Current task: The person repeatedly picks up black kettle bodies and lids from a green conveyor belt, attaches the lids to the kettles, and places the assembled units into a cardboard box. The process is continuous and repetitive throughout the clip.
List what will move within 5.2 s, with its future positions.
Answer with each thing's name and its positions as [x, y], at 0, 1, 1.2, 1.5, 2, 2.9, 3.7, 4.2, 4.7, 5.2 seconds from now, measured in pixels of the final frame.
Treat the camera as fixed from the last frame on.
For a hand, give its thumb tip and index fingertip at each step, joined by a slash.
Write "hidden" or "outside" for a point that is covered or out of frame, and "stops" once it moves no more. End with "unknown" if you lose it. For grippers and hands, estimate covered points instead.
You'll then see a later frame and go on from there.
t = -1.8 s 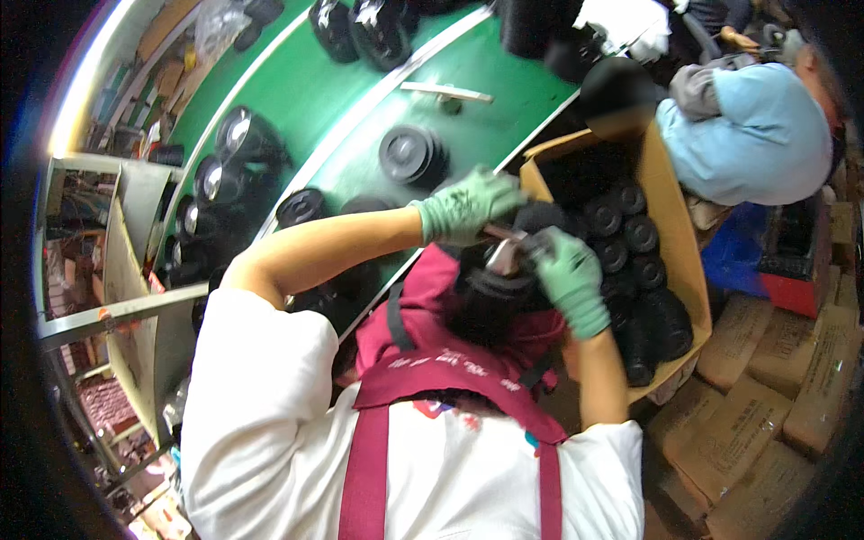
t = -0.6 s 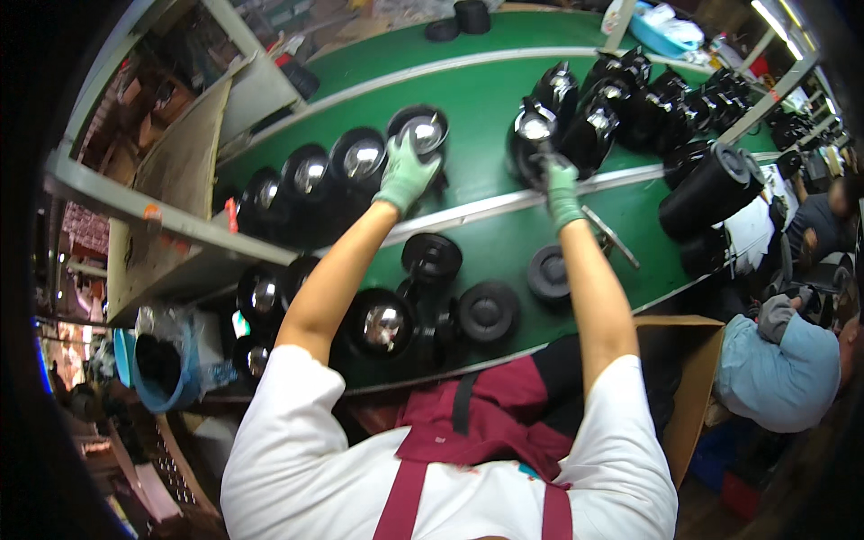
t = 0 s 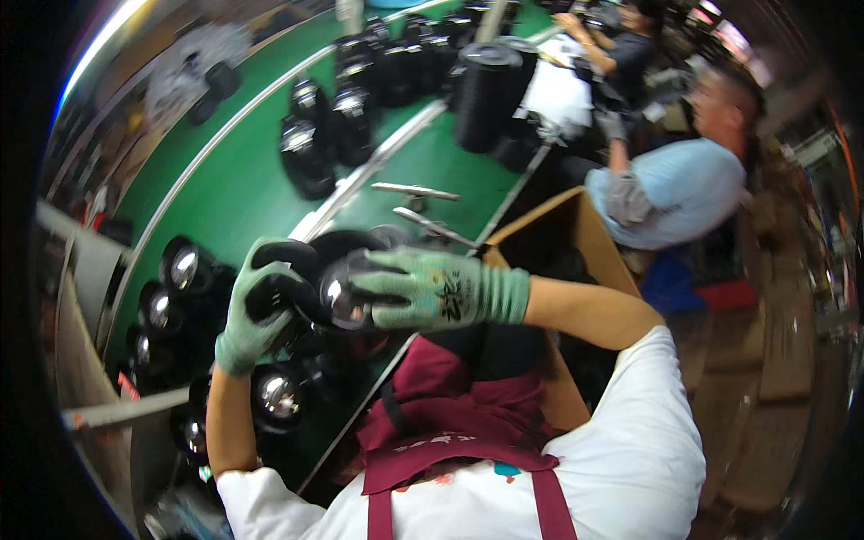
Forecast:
black kettle: [337, 281] [462, 396] [460, 398] [431, 377] [406, 328] [409, 349] [414, 340] [450, 389] [454, 396] [461, 404]
round black lid: hidden hidden hidden hidden hidden [489, 216] [517, 282] [530, 363] [537, 361] [533, 376]
left hand: [300, 309]/[308, 278] [407, 409]/[408, 368] [403, 409]/[404, 364] [382, 377]/[395, 363] [387, 367]/[397, 351] [401, 371]/[408, 357] [387, 358]/[385, 336] [365, 379]/[377, 361] [373, 387]/[385, 367] [412, 402]/[424, 380]
right hand: [403, 318]/[370, 308] [525, 370]/[512, 343] [520, 378]/[507, 338] [496, 374]/[487, 334] [540, 428]/[519, 393] [520, 211]/[516, 209] [528, 294]/[514, 246] [514, 408]/[526, 325] [518, 398]/[536, 346] [528, 393]/[543, 342]

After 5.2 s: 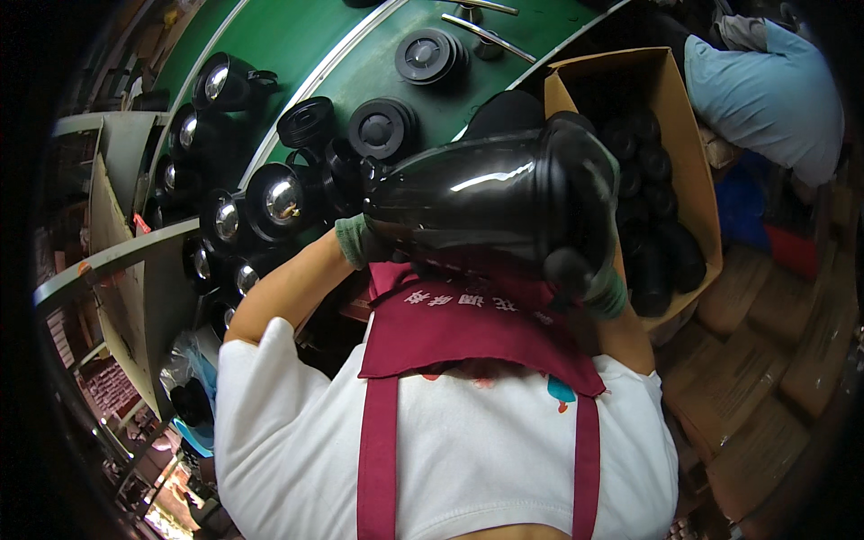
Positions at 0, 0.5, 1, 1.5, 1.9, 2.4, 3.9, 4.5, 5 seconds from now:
black kettle: [466, 202] [497, 175] [506, 146] [483, 138] [507, 204] [497, 166] [568, 167] [571, 120] [629, 153]
round black lid: [570, 196] [599, 172] [613, 163] [593, 156] [581, 208] [595, 177] [666, 210] [684, 154] [709, 199]
left hand: [425, 216]/[445, 195] [423, 188]/[427, 149] [429, 160]/[435, 112] [381, 137]/[395, 111] [427, 182]/[463, 143] [417, 156]/[433, 107] [467, 78]/[493, 84] [472, 97]/[500, 85] [463, 87]/[469, 40]
right hand: [559, 217]/[588, 156] [578, 207]/[590, 151] [579, 179]/[579, 129] [574, 177]/[586, 129] [544, 173]/[532, 145] [571, 175]/[568, 141] [658, 212]/[685, 134] [574, 240]/[595, 129] [647, 246]/[683, 202]

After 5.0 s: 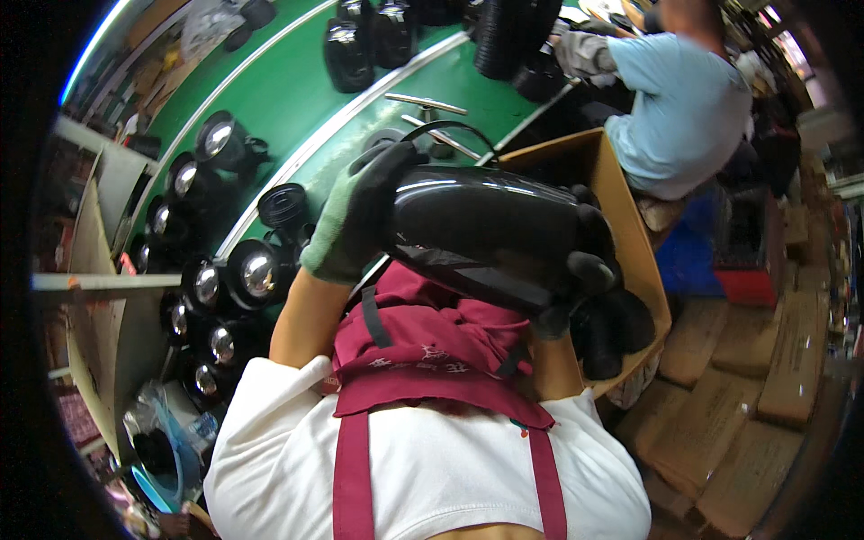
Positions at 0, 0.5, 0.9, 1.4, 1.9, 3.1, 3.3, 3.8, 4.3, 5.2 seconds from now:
black kettle: [483, 232] [397, 196] [360, 154] [344, 95] [368, 89] [495, 271] [495, 271] [495, 271] [474, 262] [317, 103]
metal T-handle wrench: [443, 139] [443, 139] [443, 139] [443, 139] [443, 139] [496, 229] [504, 241] [486, 249] [499, 149] [450, 132]
round black lid: [581, 254] [454, 185] [416, 124] [396, 110] [427, 84] [496, 252] [496, 252] [489, 249] [482, 247] [275, 137]
left hand: [415, 188]/[421, 150] [376, 213]/[378, 189] [325, 164]/[349, 167] [298, 87]/[301, 83] [304, 92]/[325, 101] [480, 223]/[496, 213] [483, 240]/[496, 225] [523, 211]/[520, 207] [459, 303]/[481, 251] [280, 116]/[288, 125]
right hand: [562, 305]/[584, 264] [546, 160]/[519, 115] [420, 148]/[409, 135] [437, 124]/[447, 82] [480, 174]/[507, 96] [558, 236]/[531, 227] [558, 226]/[537, 222] [465, 294]/[462, 275] [496, 169]/[511, 145] [373, 98]/[369, 82]

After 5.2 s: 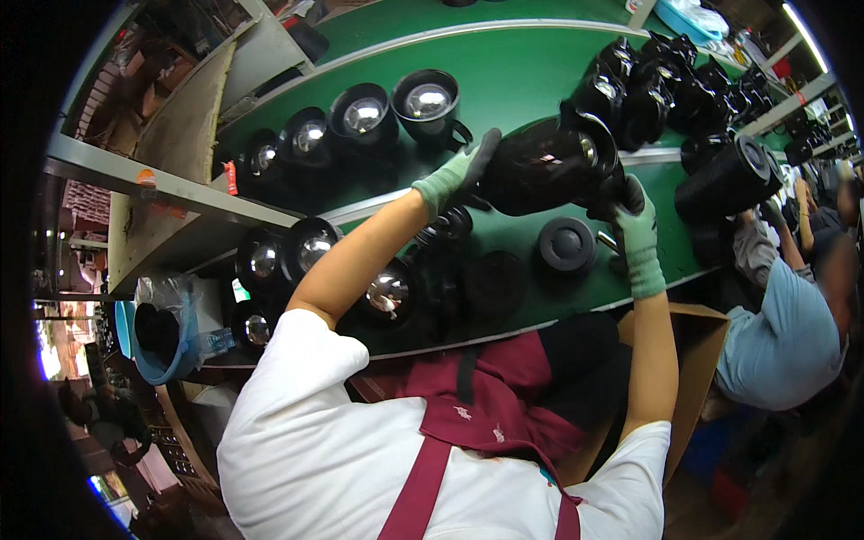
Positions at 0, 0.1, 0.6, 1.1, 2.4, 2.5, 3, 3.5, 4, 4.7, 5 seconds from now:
black kettle: [547, 165] [543, 132] [574, 157] stops
black kettle: [428, 108] [431, 103] [489, 144] [563, 346] [466, 319] [484, 330] [526, 379] [549, 384] [564, 405] [573, 412] [568, 414]
round black lid: [486, 173] [496, 154] hidden hidden hidden hidden hidden hidden hidden hidden hidden
round black lid: [566, 244] [566, 244] [566, 244] [566, 244] [586, 288] [588, 352] [613, 416] [632, 420] [640, 449] [639, 434] [631, 429]
left hand: [493, 139]/[489, 147] [467, 132]/[446, 114] [460, 192]/[483, 169] [494, 343]/[515, 318] [422, 332]/[437, 315] [435, 331]/[450, 315] [457, 353]/[476, 335] [476, 360]/[495, 341] [504, 386]/[527, 368] [528, 358]/[543, 340] [531, 375]/[550, 349]
right hand: [598, 196]/[602, 174] [575, 155]/[581, 145] [514, 208]/[528, 155] [591, 408]/[615, 399] [577, 311]/[608, 247] [579, 387]/[614, 310] [578, 445]/[617, 386] [593, 448]/[642, 382] [598, 455]/[659, 411] [630, 440]/[662, 396] [635, 432]/[647, 387]

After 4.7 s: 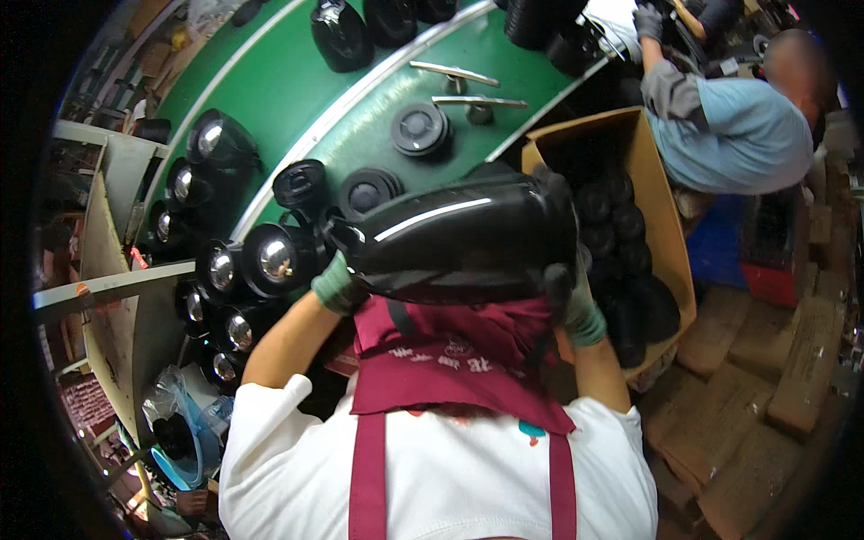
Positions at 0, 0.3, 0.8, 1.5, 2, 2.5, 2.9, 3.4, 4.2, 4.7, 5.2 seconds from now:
black kettle: [452, 243] [445, 247] [460, 249] [478, 238] [514, 267] [509, 259] [527, 264] [527, 264] [527, 264] [527, 264] [528, 253]
metal T-handle wrench: [479, 104] [479, 104] [479, 104] [479, 104] [479, 104] [490, 108] [539, 221] [529, 227] [493, 223] [491, 227] [537, 134]
round black lid: [559, 229] [552, 233] [550, 244] [570, 235] [523, 237] [518, 233] [535, 239] [535, 239] [535, 239] [535, 239] [546, 215]
left hand: [399, 227]/[409, 206] [399, 236]/[411, 206] [401, 238]/[423, 204] [425, 232]/[428, 196] [481, 278]/[492, 210] [493, 282]/[503, 224] [532, 217]/[536, 193] [519, 227]/[520, 210] [527, 225]/[515, 241] [474, 228]/[504, 206] [491, 250]/[507, 190]
right hand: [556, 243]/[563, 180] [561, 235]/[548, 185] [516, 238]/[516, 195] [577, 237]/[570, 198] [541, 253]/[537, 219] [508, 128]/[514, 105] [559, 240]/[553, 208] [573, 213]/[556, 204] [498, 190]/[499, 175] [516, 224]/[531, 225] [552, 160]/[562, 152]

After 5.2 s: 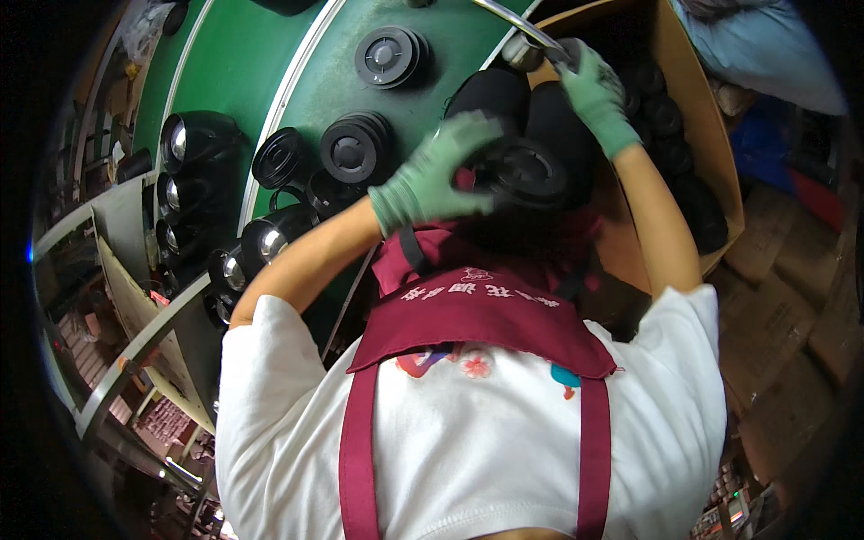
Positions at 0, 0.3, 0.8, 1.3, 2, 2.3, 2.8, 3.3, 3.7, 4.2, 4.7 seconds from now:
black kettle: [524, 202] [416, 193] [251, 55] [254, 37] stops
black kettle: [197, 143] [197, 143] [181, 142] [196, 139] [440, 251] [408, 232] [354, 202] [391, 200] [424, 211] [423, 197] [421, 224]
metal T-handle wrench: [524, 32] [440, 29] stops
round black lid: [527, 173] [339, 193] [210, 113] hidden hidden hidden hidden hidden hidden hidden hidden
round black lid: [387, 57] [387, 57] [387, 57] [387, 57] [387, 57] [387, 57] [389, 59] [470, 160] [518, 177] [550, 149] [535, 220]
left hand: [488, 189]/[492, 116] [434, 230]/[409, 159] [216, 114]/[191, 124] [209, 169]/[197, 158] [410, 281]/[390, 221] [360, 248]/[363, 225] [348, 236]/[359, 217] [359, 220]/[376, 201] [345, 219]/[343, 189] [366, 212]/[382, 183] [374, 215]/[394, 190]
right hand: [548, 61]/[559, 49] [470, 41]/[482, 19] [284, 20]/[292, 15] [264, 81]/[202, 67] [499, 192]/[505, 186] [420, 117]/[409, 91] [377, 69]/[369, 25] [460, 199]/[442, 114] [483, 202]/[474, 133] [516, 219]/[509, 144] [546, 248]/[520, 140]

